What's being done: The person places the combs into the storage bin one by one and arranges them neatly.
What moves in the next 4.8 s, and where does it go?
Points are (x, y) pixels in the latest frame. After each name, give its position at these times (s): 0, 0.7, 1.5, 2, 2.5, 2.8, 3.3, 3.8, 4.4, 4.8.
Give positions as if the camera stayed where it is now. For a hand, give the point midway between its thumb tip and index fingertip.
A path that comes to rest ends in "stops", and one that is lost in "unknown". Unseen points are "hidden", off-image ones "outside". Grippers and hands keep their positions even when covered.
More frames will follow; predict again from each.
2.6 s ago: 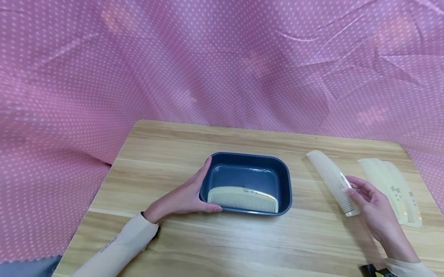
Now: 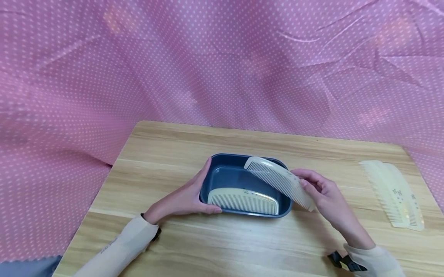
cream plastic comb: (280, 180) (265, 182) (245, 191) (242, 197) (242, 198) stops
right hand: (292, 176) (276, 176) (256, 184) (250, 187) (250, 191) (250, 191) (248, 193) (258, 182) (284, 174) (303, 172)

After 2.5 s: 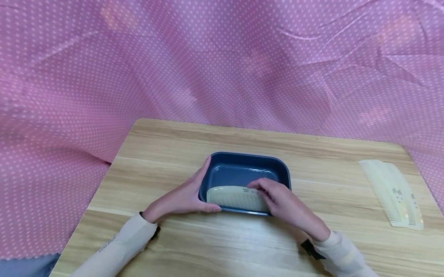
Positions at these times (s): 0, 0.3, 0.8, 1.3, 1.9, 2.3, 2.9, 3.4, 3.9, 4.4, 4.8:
right hand: (250, 190) (250, 190) (248, 192) (257, 181) (284, 173) (302, 171) (326, 176) (345, 179) (355, 182) (372, 188) (379, 191)

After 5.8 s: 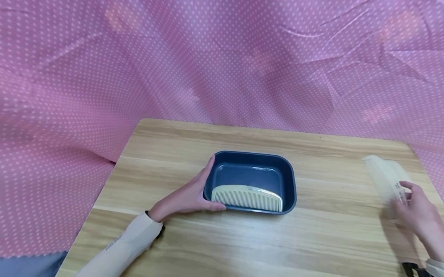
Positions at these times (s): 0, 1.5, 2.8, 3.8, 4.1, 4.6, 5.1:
cream plastic comb: (386, 185) (348, 172) (306, 175) (277, 182) (269, 183) (257, 184) (249, 189)
right hand: (395, 189) (355, 175) (316, 174) (288, 177) (282, 177) (271, 178) (261, 181)

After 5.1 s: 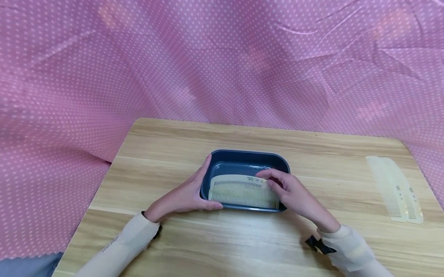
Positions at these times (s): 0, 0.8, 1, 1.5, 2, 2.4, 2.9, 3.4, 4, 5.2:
right hand: (258, 179) (257, 186) (256, 186) (257, 183) (272, 178) (289, 176) (325, 168) (353, 168) (371, 178) (391, 190)

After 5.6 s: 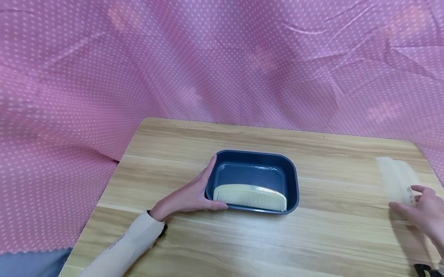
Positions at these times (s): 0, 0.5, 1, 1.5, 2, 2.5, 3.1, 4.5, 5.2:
cream plastic comb: (398, 187) (394, 188) (386, 186) (371, 179) (356, 177) (339, 173) (315, 177) (263, 186) (251, 194)
right hand: (401, 195) (405, 193) (394, 189) (378, 185) (367, 181) (352, 178) (329, 180) (283, 182) (265, 185)

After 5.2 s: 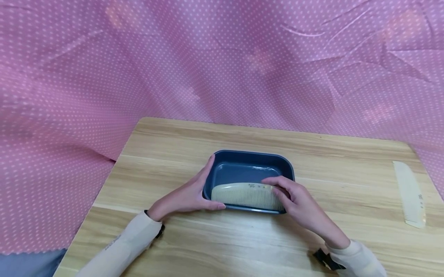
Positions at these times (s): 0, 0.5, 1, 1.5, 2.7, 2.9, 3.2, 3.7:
right hand: (263, 185) (260, 190) (258, 191) (263, 187) (291, 180) (301, 179) (321, 178) (346, 178)

